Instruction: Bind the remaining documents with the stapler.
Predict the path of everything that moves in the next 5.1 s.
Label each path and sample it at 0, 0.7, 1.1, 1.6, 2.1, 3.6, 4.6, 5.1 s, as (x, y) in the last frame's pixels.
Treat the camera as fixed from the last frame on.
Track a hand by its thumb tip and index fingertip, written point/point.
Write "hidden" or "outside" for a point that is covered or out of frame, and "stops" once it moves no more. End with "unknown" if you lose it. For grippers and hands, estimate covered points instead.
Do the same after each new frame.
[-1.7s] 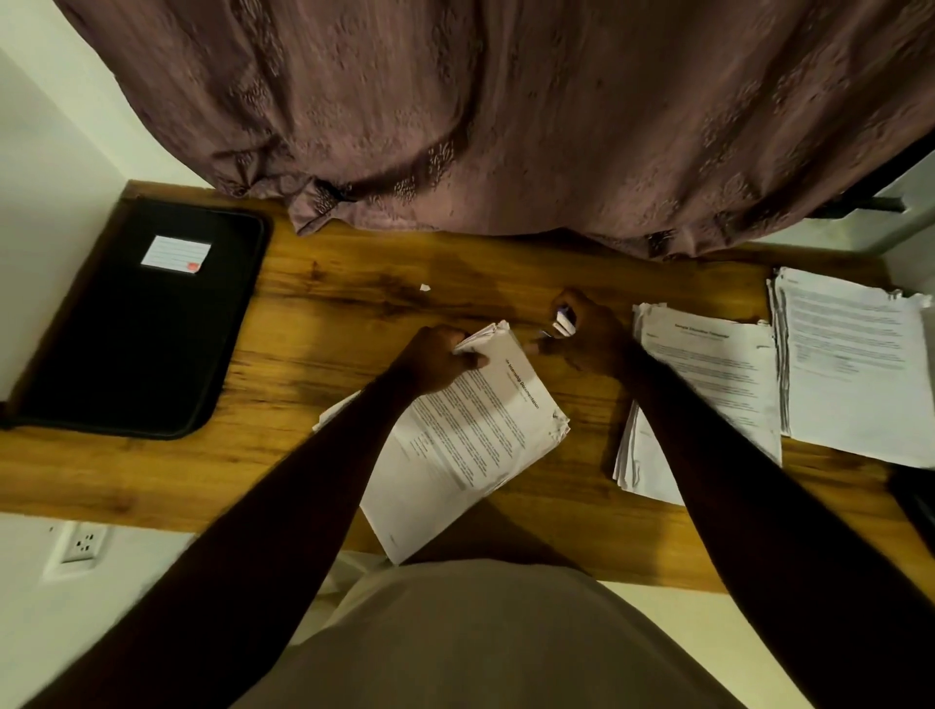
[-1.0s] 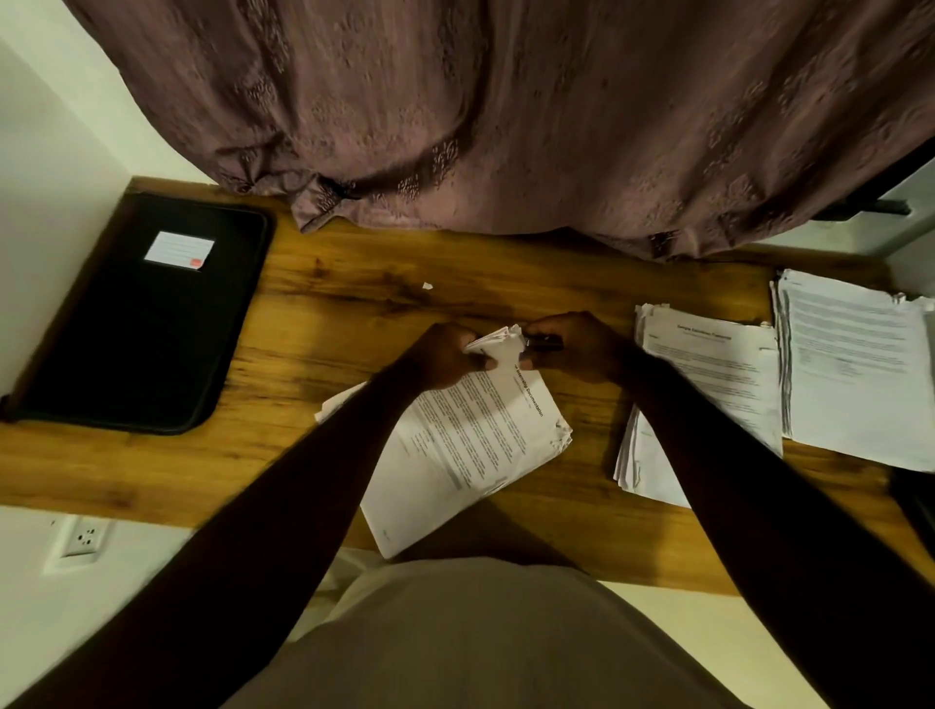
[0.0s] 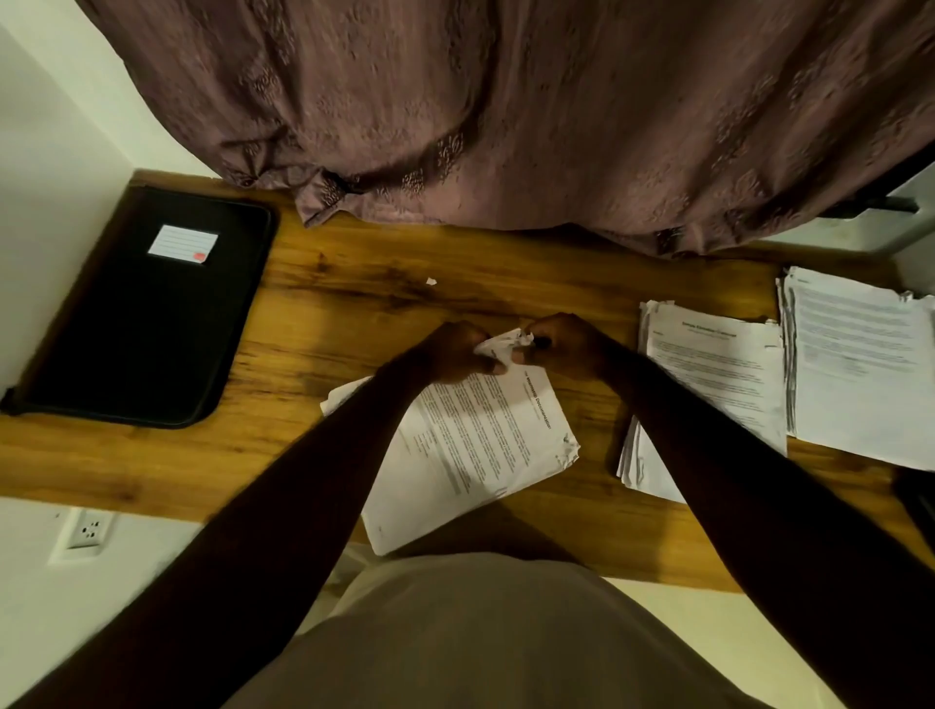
small blue and silver stapler: (536, 342) (615, 343) (659, 381) (761, 396) (780, 437) (810, 388) (763, 408) (749, 420)
stack of printed white papers: (454, 440) (447, 425) (458, 412) (449, 386) stops
stack of printed white papers: (711, 398) (711, 398) (711, 398) (711, 398) (717, 408) (795, 329) (663, 423) (653, 437)
left hand: (501, 366)/(498, 360) (469, 337)/(461, 321) (465, 319)/(461, 294) (596, 357)/(586, 339) (674, 366)/(619, 340) (683, 341)/(694, 320) (619, 422)/(621, 397) (624, 349)/(613, 334)
right hand: (512, 353)/(521, 358) (597, 351)/(603, 354) (634, 385)/(644, 378) (741, 401)/(746, 395) (760, 437)/(778, 434) (765, 363)/(792, 336) (716, 398)/(718, 378) (705, 412)/(704, 393)

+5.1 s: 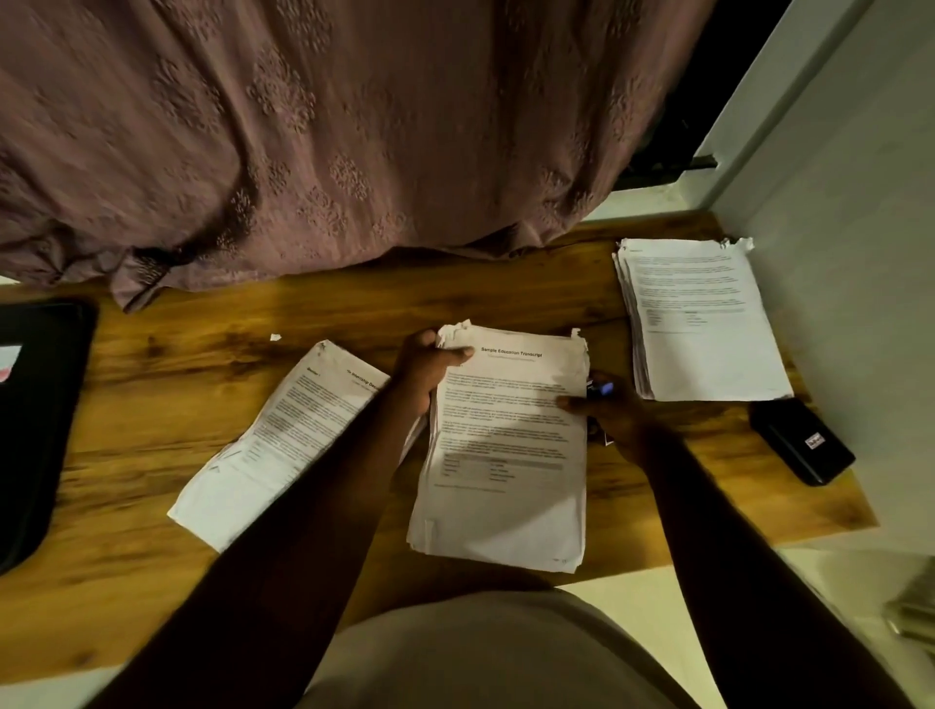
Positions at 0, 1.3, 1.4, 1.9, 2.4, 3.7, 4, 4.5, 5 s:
small blue and silver stapler: (598, 398) (590, 369) (589, 369) (579, 373) (573, 370) (561, 372) (562, 366) (589, 382) (601, 375)
stack of printed white papers: (505, 441) (511, 453) (510, 453) (510, 457) (511, 458) (514, 461) (511, 457) (512, 458) (529, 445)
left hand: (474, 358)/(464, 345) (541, 349)/(523, 352) (540, 348)/(524, 350) (537, 351)/(525, 355) (540, 350)/(528, 355) (546, 357)/(539, 346) (540, 354)/(529, 347) (537, 354)/(528, 344) (492, 332)/(445, 307)
right hand: (556, 401)/(556, 382) (559, 370)/(561, 366) (556, 367)/(560, 366) (555, 397)/(560, 360) (549, 394)/(556, 367) (539, 393)/(549, 367) (553, 383)/(552, 368) (555, 403)/(564, 399) (559, 391)/(559, 386)

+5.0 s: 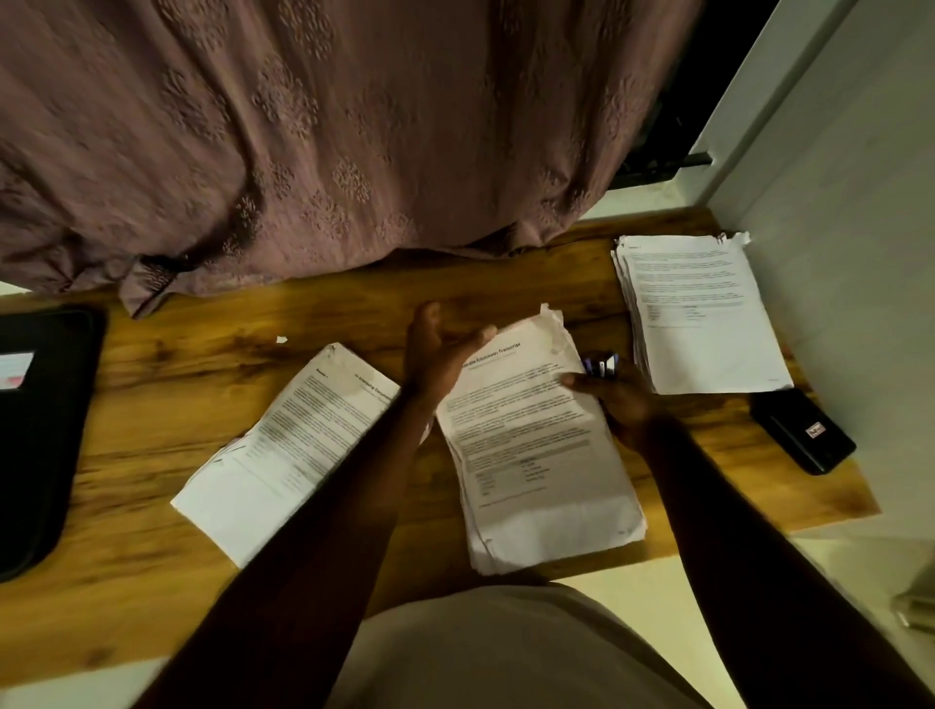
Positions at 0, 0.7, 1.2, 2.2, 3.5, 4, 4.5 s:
small blue and silver stapler: (600, 367) (566, 364) (437, 423) (502, 425) hidden (716, 297) (680, 310)
stack of printed white papers: (532, 437) (470, 399) (341, 437) (309, 461) (294, 448) stops
stack of printed white papers: (697, 311) (697, 311) (697, 311) (697, 311) hidden (630, 300) (570, 298)
left hand: (492, 328)/(445, 305) (422, 373)/(413, 366) (306, 390)/(299, 378) (349, 375)/(327, 352) unknown
right hand: (559, 384)/(559, 379) (518, 365)/(515, 355) (392, 432)/(402, 421) (469, 427)/(467, 434) unknown

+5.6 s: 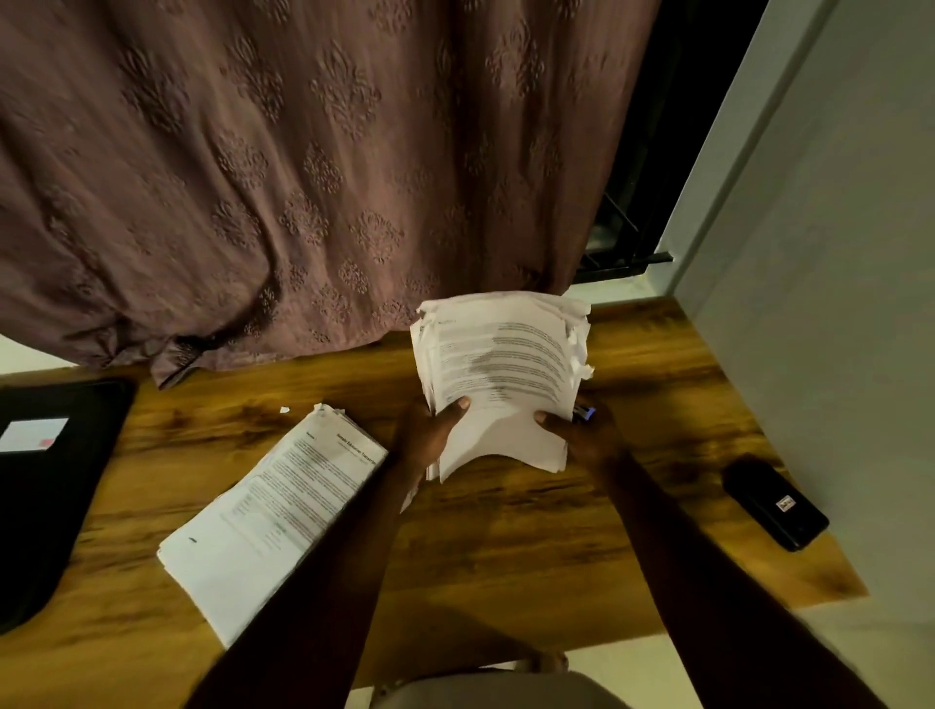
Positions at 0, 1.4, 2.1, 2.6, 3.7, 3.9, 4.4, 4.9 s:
small blue and silver stapler: (584, 414) (595, 370) (587, 397) (586, 388) (600, 384) (565, 359) (516, 380) (517, 386)
stack of printed white papers: (501, 384) (496, 432) (494, 458) (487, 469) (485, 474) (490, 481) (482, 488) (480, 494)
left hand: (468, 400)/(464, 393) (460, 426)/(460, 415) (466, 396)/(467, 385) (462, 411)/(466, 401) (462, 399)/(456, 413) (468, 401)/(467, 398) (475, 406)/(472, 401) (472, 409)/(474, 391)
right hand: (536, 418)/(543, 399) (544, 375)/(546, 364) (545, 410)/(543, 393) (553, 403)/(560, 411) (571, 403)/(570, 400) (547, 361)/(547, 363) (495, 399)/(499, 370) (495, 407)/(501, 380)

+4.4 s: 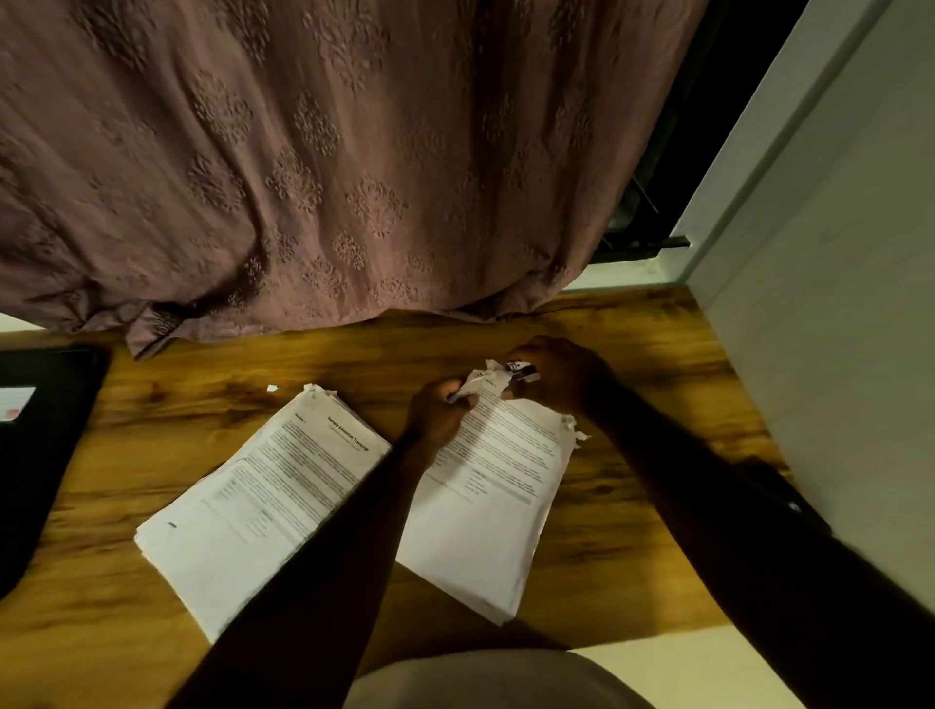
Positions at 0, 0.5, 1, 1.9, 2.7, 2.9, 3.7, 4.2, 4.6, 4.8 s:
small blue and silver stapler: (522, 371) (522, 377) (523, 384) (517, 386) (543, 351) (574, 380) (592, 421) hidden hidden hidden
stack of printed white papers: (484, 490) (482, 497) (482, 498) (491, 504) (480, 501) (476, 503) (475, 489) (479, 464) (488, 436) (487, 441)
left hand: (476, 395)/(473, 389) (473, 399)/(476, 378) (473, 398)/(478, 378) (487, 405)/(486, 391) (478, 405)/(467, 388) (489, 398)/(479, 388) (482, 385)/(469, 394) (462, 362)/(448, 375) (427, 340)/(426, 352) (419, 353)/(423, 356)
right hand: (499, 391)/(504, 358) (498, 399)/(505, 370) (499, 408)/(506, 371) (496, 417)/(517, 404) (526, 355)/(531, 346) (549, 376)/(556, 379) (579, 421)/(584, 412) (577, 410)/(562, 404) (540, 398)/(524, 391) (516, 421)/(513, 402)

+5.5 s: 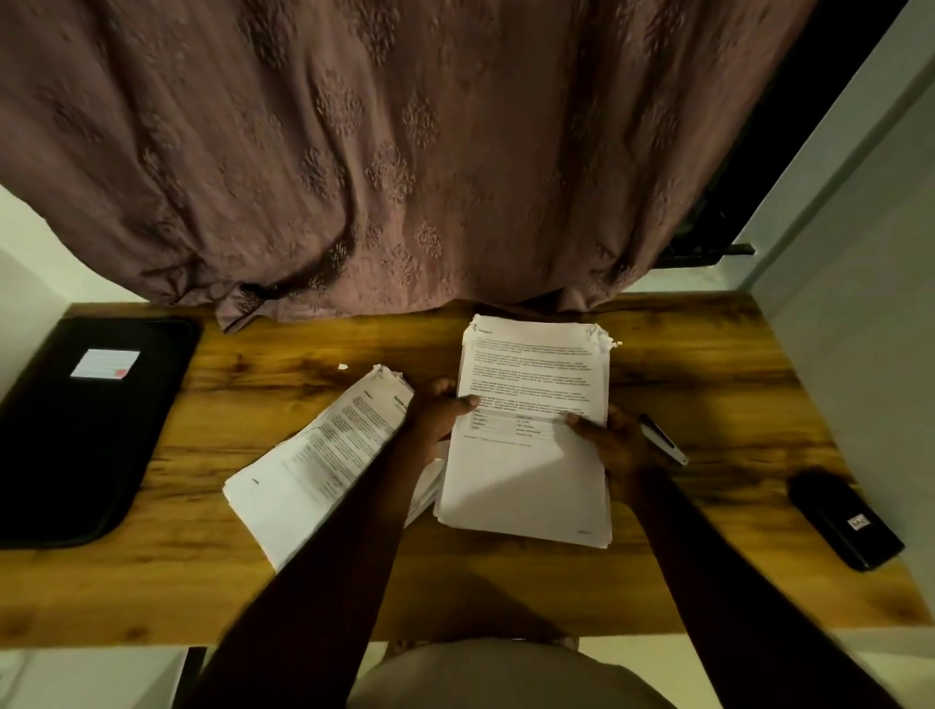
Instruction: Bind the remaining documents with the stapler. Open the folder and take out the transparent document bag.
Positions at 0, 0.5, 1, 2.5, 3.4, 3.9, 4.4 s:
stack of printed white papers: (336, 462) (336, 462) (330, 478) (455, 442) (462, 446) (474, 442) (474, 442)
stack of printed white papers: (530, 427) (512, 440) (461, 473) (554, 429) (579, 429) (599, 427) (599, 427)
left hand: (477, 402)/(473, 395) (452, 409)/(445, 405) (335, 440)/(302, 412) (416, 412)/(405, 407) (402, 422)/(395, 423) (225, 448)/(207, 430) (131, 489)/(70, 475)
right hand: (567, 419)/(568, 398) (536, 433)/(539, 417) (474, 478)/(482, 461) (581, 421)/(580, 404) (603, 411)/(612, 404) (375, 424)/(382, 395) (178, 481)/(178, 461)

